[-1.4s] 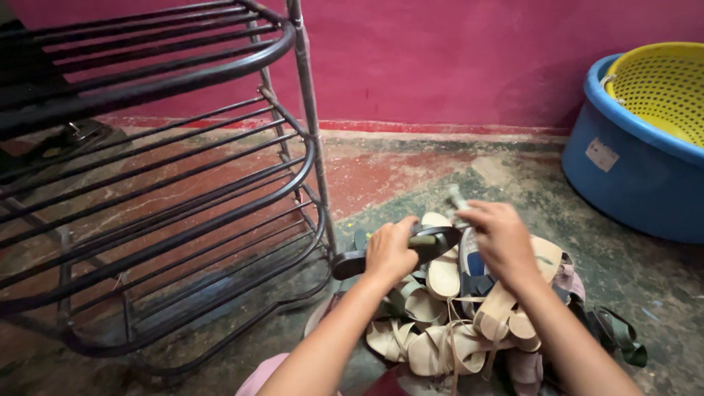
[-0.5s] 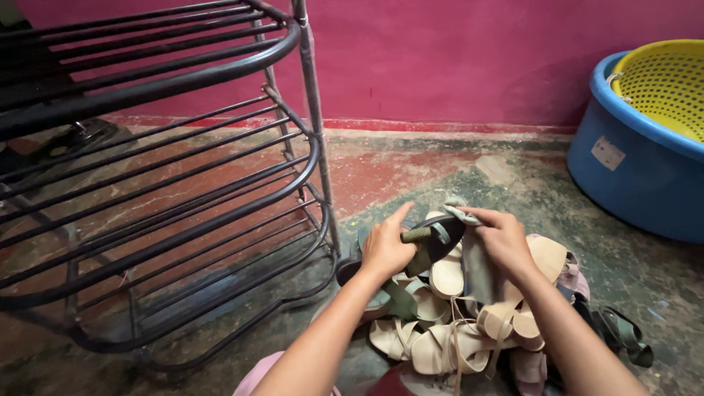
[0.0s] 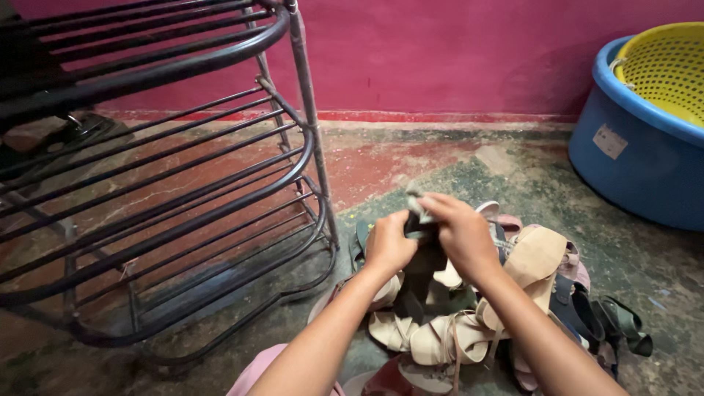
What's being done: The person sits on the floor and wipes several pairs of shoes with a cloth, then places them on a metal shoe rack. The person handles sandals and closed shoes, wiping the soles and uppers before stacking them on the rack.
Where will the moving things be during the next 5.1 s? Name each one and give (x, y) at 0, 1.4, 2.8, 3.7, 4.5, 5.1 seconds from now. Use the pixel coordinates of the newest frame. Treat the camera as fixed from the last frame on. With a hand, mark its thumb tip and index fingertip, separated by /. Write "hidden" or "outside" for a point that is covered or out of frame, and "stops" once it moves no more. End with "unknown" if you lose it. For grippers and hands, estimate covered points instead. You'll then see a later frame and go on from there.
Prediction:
dark sandal with olive green straps: (420, 264) (415, 286) (393, 220) (397, 209) (383, 204) (382, 209)
pale green cloth: (420, 209) (426, 213) (422, 206) (437, 245) (444, 197) (416, 260)
left hand: (415, 235)/(414, 223) (414, 220)/(435, 250) (374, 202)/(384, 204) (379, 211)/(381, 220) (362, 210)/(364, 219) (372, 210)/(376, 216)
right hand: (447, 226)/(423, 204) (443, 221)/(424, 198) (404, 250)/(418, 203) (451, 210)/(465, 198) (446, 219)/(442, 205) (417, 236)/(414, 218)

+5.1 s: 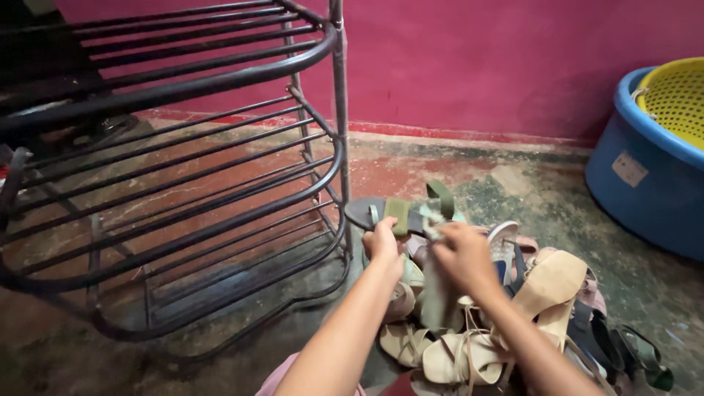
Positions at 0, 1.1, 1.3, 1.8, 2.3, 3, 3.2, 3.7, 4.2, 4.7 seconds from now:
dark sandal with olive green straps: (403, 217) (410, 228) (411, 226) (424, 219) (419, 215) (416, 217) (399, 212) (424, 216) (426, 218) (418, 225)
pale green cloth: (436, 270) (442, 232) (436, 235) (441, 223) (492, 253) (446, 235) (473, 252) (442, 217) (432, 221) (444, 257)
left hand: (393, 217)/(396, 223) (394, 224)/(396, 225) (394, 220)/(406, 221) (416, 209)/(431, 217) (405, 218)/(412, 218) (408, 212)/(406, 209) (392, 206)/(386, 202) (423, 217)/(421, 208) (424, 216)/(425, 210) (405, 210)/(407, 211)
right hand: (439, 245)/(436, 228) (462, 255)/(454, 247) (455, 250)/(446, 240) (451, 236)/(445, 224) (443, 263)/(423, 250) (457, 262)/(435, 257) (499, 261)/(470, 248) (449, 243)/(438, 223) (447, 250)/(436, 235) (465, 276)/(441, 264)

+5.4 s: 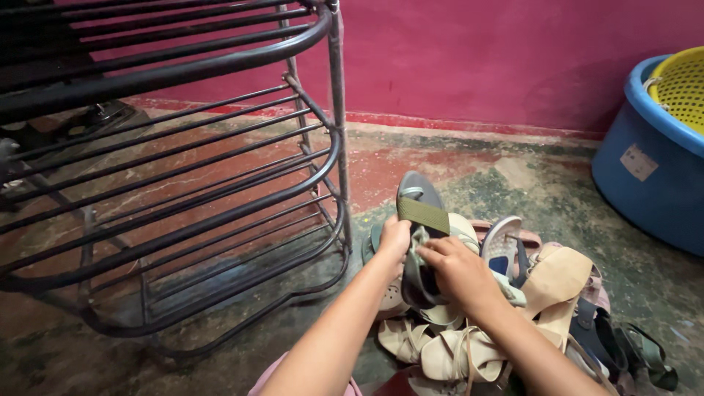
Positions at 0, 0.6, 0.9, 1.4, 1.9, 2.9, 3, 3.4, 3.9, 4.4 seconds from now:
dark sandal with olive green straps: (422, 236) (434, 234) (440, 239) (428, 247) (440, 244) (441, 266) (441, 267) (439, 268) (411, 230) (439, 263)
pale green cloth: (424, 243) (438, 232) (444, 232) (489, 240) (467, 253) (455, 206) (451, 207) (464, 196) (407, 255) (440, 193)
left hand: (409, 223)/(416, 220) (430, 224)/(423, 208) (432, 232)/(424, 219) (417, 227)/(423, 220) (455, 223)/(419, 211) (417, 202)/(446, 214) (420, 203)/(447, 212) (436, 204)/(457, 226) (377, 181)/(411, 189) (431, 195)/(450, 212)
right hand: (440, 266)/(422, 249) (452, 238)/(441, 224) (458, 241)/(442, 226) (497, 214)/(495, 199) (455, 229)/(465, 210) (468, 229)/(451, 199) (466, 231)/(450, 198) (478, 218)/(462, 183) (444, 279)/(409, 262) (459, 227)/(439, 198)

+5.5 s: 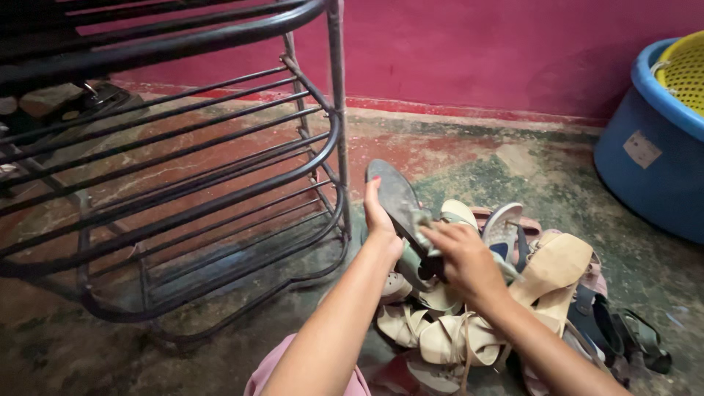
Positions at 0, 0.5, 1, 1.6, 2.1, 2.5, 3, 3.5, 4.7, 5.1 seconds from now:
dark sandal with olive green straps: (401, 215) (393, 210) (388, 203) (396, 210) (434, 249) (441, 255) (444, 252) (410, 215) (398, 140) hidden
pale green cloth: (425, 231) (423, 245) (425, 235) (414, 247) (428, 210) (445, 189) (484, 203) (438, 237) (452, 227) outside
left hand: (373, 176)/(400, 180) (355, 175)/(378, 176) (348, 169)/(365, 169) (352, 165)/(381, 176) (412, 181)/(442, 205) (427, 187)/(455, 206) (458, 208)/(469, 216) (384, 166)/(408, 170) (419, 131)/(357, 58) outside
right hand: (453, 258)/(425, 230) (455, 274)/(428, 241) (461, 257)/(431, 232) (440, 265)/(414, 242) (450, 227)/(432, 211) (464, 208)/(445, 185) (492, 201)/(481, 175) (446, 252)/(438, 236) (432, 127)/(448, 86) outside

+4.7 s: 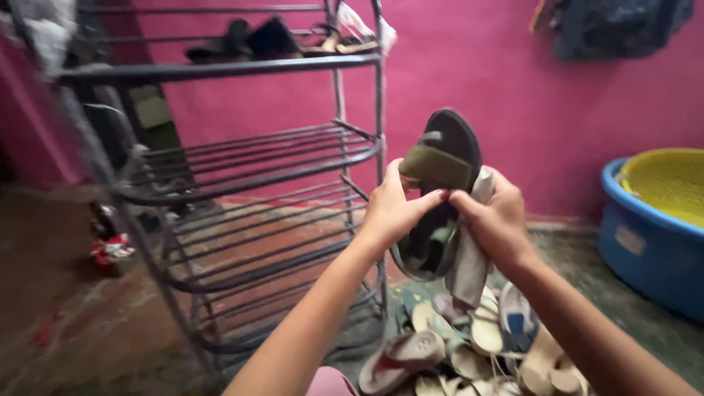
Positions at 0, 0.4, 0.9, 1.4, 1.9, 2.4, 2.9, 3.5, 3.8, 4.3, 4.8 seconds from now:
dark sandal with olive green straps: (438, 192) (305, 81) outside (183, 38) (119, 42) (119, 42) hidden hidden hidden hidden hidden
pale green cloth: (471, 247) (382, 123) (329, 25) (372, 57) (406, 103) (518, 184) (619, 266) (636, 322) (622, 337) outside outside
dark sandal with olive green straps: outside outside outside outside outside outside outside outside outside outside (679, 390)
left hand: (447, 192)/(410, 160) (299, 90)/(307, 103) outside (174, 31)/(169, 47) (212, 18)/outside (406, 161)/(410, 134) (515, 249)/(517, 236) (474, 285)/(467, 276) (455, 283)/(453, 278) (518, 274)/(518, 270) (598, 334)/(596, 307)
right hand: (453, 191)/(460, 172) (351, 43)/(353, 64) outside (325, 4)/outside (360, 54)/(360, 40) (465, 150)/(452, 121) (599, 244)/(587, 211) (604, 302)/(597, 285) (594, 317)/(580, 302) (684, 349)/(670, 335) (703, 384)/outside

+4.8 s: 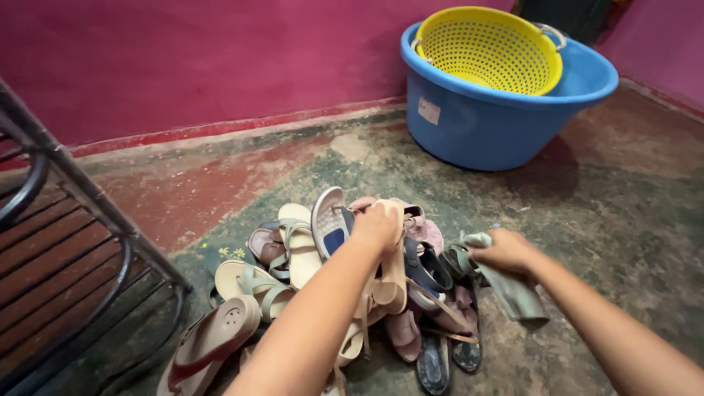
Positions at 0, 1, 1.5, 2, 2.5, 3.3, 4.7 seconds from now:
pale green cloth: (508, 280) (419, 232) (382, 236) (248, 231) (277, 232) (312, 237) (315, 253)
dark sandal with olive green straps: (460, 262) (333, 202) (257, 227) (245, 291) (266, 317) (266, 297) (245, 272)
left hand: (395, 240)/(392, 212) (319, 161)/(316, 190) (245, 208)/(250, 208) (221, 259)/(234, 234) (271, 269)/(272, 250) (257, 256)/(274, 234) (228, 235)/(242, 217)
right hand: (474, 253)/(482, 244) (358, 204)/(356, 189) (351, 185)/(371, 167) (285, 248)/(244, 230) (311, 254)/(271, 244) (353, 253)/(303, 248) (348, 278)/(315, 268)

